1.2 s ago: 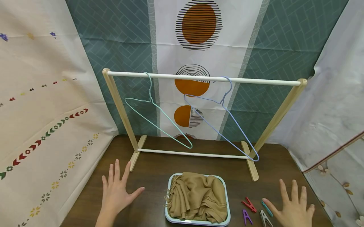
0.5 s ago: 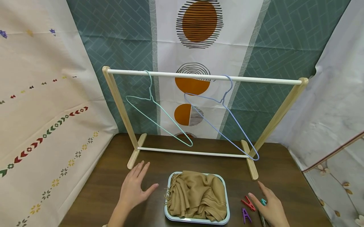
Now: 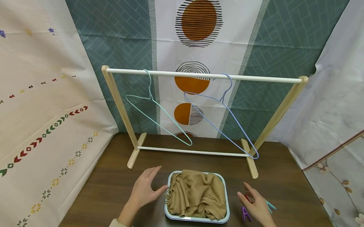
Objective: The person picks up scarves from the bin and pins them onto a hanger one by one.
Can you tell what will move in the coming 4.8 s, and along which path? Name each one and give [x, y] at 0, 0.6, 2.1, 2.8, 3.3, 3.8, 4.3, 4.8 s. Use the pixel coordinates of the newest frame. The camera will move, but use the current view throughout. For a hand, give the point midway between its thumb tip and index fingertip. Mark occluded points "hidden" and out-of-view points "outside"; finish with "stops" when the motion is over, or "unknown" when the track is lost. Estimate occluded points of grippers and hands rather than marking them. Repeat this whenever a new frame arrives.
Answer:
left hand: [163, 176] [177, 180] [209, 176] [208, 179] [209, 174] [207, 173] [203, 167] [202, 164]
right hand: [240, 188] [231, 190] [226, 189] stops

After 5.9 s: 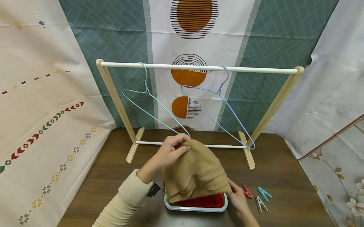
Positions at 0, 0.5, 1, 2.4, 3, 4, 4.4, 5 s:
tan fringed scarf: [194, 172] [187, 164] [174, 158] [131, 145] [129, 145] [131, 146] stops
left hand: [189, 146] [178, 138] [162, 131] [110, 115] [107, 118] [110, 118] stops
right hand: [223, 183] [222, 182] [222, 182] [222, 182] [222, 162] [195, 134] [185, 127] [173, 123]

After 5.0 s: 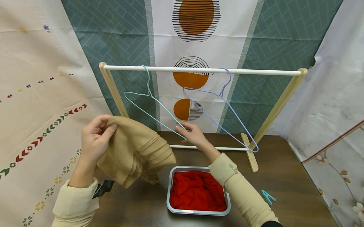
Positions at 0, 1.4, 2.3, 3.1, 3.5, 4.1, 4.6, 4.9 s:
tan fringed scarf: [134, 151] [137, 152] [153, 151] [163, 153] [169, 153] [175, 154] [176, 157] [180, 150]
mint green wire hanger: [154, 109] [155, 105] [170, 112] [172, 128] [171, 131] [178, 128] [178, 129] [181, 124]
left hand: [113, 123] [117, 124] [135, 124] [146, 122] [154, 121] [169, 127] [171, 136] [176, 141]
right hand: [175, 126] [178, 126] [205, 141] [213, 154] [214, 160] [219, 157] [218, 154] [219, 152]

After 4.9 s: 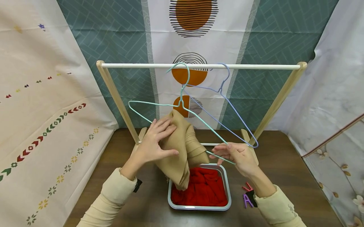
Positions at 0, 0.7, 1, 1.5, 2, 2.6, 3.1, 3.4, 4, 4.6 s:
tan fringed scarf: [179, 148] [181, 137] [183, 137] [178, 145] [186, 139] [183, 143] [181, 141] [180, 141] [180, 145] [179, 144]
mint green wire hanger: [179, 122] [183, 115] [185, 112] [179, 122] [177, 127] [182, 113] [184, 110] [184, 110] [186, 113] [186, 117]
left hand: [175, 139] [176, 133] [171, 130] [164, 115] [171, 119] [175, 131] [162, 122] [152, 115] [158, 122] [161, 117]
right hand: [218, 148] [218, 146] [218, 144] [214, 151] [215, 153] [220, 142] [226, 137] [228, 137] [228, 137] [231, 145]

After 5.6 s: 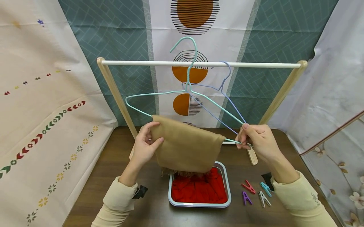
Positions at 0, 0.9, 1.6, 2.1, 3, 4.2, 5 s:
tan fringed scarf: [187, 146] [190, 152] [187, 158] [190, 155] [191, 153] [191, 156] [193, 162]
mint green wire hanger: [186, 109] [184, 113] [180, 117] [184, 117] [188, 116] [193, 120] [195, 126]
left hand: [160, 131] [181, 131] [217, 141] [195, 136] [161, 129] [141, 120] [148, 122]
right hand: [242, 135] [242, 134] [239, 136] [241, 136] [245, 137] [251, 139] [255, 143]

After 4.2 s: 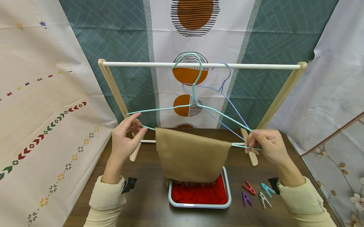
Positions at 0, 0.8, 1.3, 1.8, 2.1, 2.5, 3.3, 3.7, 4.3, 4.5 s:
tan fringed scarf: [191, 156] [193, 163] [195, 163] [193, 159] [191, 158] [192, 154] [192, 150] [191, 151] [193, 152] [194, 154]
mint green wire hanger: [193, 120] [195, 126] [200, 127] [197, 122] [194, 116] [193, 107] [191, 102] [192, 103] [193, 105] [193, 106]
left hand: [141, 120] [148, 123] [148, 123] [144, 118] [141, 114] [137, 106] [135, 101] [136, 101] [137, 103] [137, 104]
right hand: [251, 140] [254, 144] [253, 142] [254, 149] [252, 161] [252, 167] [247, 178] [246, 182] [243, 185] [243, 185]

